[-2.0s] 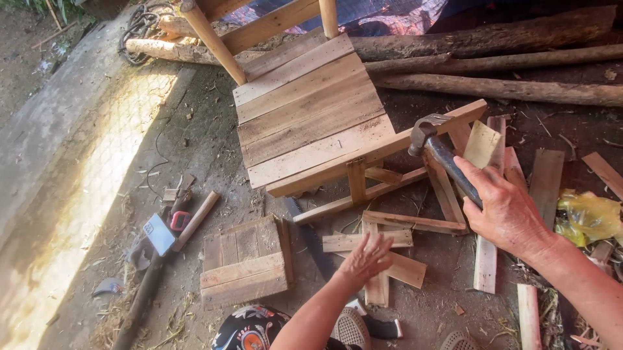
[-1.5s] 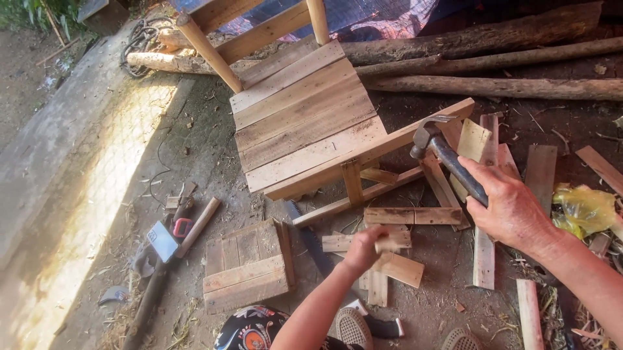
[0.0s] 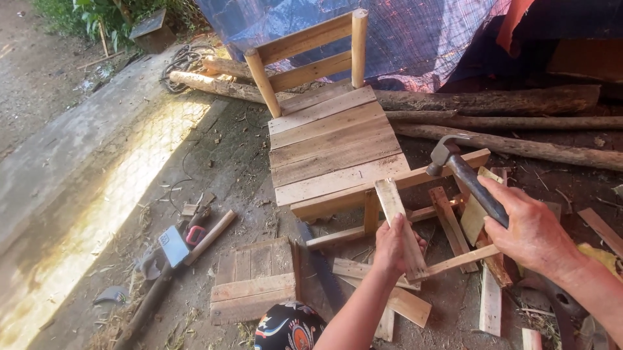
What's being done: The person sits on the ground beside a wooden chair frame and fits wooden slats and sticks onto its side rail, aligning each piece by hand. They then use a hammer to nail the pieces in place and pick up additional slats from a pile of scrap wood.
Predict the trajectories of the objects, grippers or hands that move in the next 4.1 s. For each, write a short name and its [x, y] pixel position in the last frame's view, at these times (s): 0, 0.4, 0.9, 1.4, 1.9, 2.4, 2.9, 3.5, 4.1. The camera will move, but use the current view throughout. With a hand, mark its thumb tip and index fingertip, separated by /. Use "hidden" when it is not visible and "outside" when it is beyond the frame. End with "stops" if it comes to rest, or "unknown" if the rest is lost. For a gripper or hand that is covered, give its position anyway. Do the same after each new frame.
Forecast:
claw hammer with dark handle: [473, 185] [454, 173] [462, 176] [522, 151] [518, 157] [470, 180] [431, 185] [417, 183] [414, 181]
right hand: [494, 222]/[479, 174] [471, 203]/[457, 158] [476, 206]/[461, 164] [527, 182]/[523, 132] [521, 185]/[519, 138] [480, 208]/[467, 164] [448, 213]/[436, 177] [434, 209]/[415, 174] [432, 212]/[419, 176]

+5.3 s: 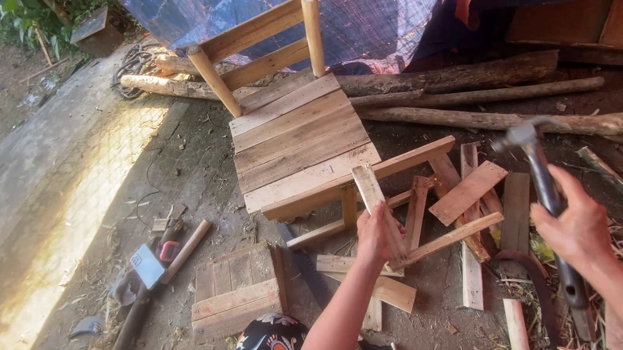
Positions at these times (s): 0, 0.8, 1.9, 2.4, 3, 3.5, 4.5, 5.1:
claw hammer with dark handle: [547, 194] [553, 316] outside outside outside outside hidden [546, 337]
L-shaped piece of two joined slats: [392, 236] [411, 243] [407, 281] [378, 326] [375, 330] [374, 311] [352, 289] [371, 304]
short pale wooden stick: [516, 326] [516, 326] [516, 326] [516, 326] [515, 343] [470, 318] [487, 336] [487, 336]
left hand: [379, 202]/[386, 205] [402, 205]/[409, 207] [434, 280]/[415, 276] [378, 285]/[389, 291] [383, 294]/[390, 307] [382, 297]/[375, 294] [360, 306]/[352, 276] [371, 317]/[364, 287]
right hand: [537, 211]/[547, 167] outside/[577, 326] [388, 318]/[406, 295] [505, 330]/[511, 319] outside [463, 342]/[473, 339] [560, 317]/[563, 307] outside

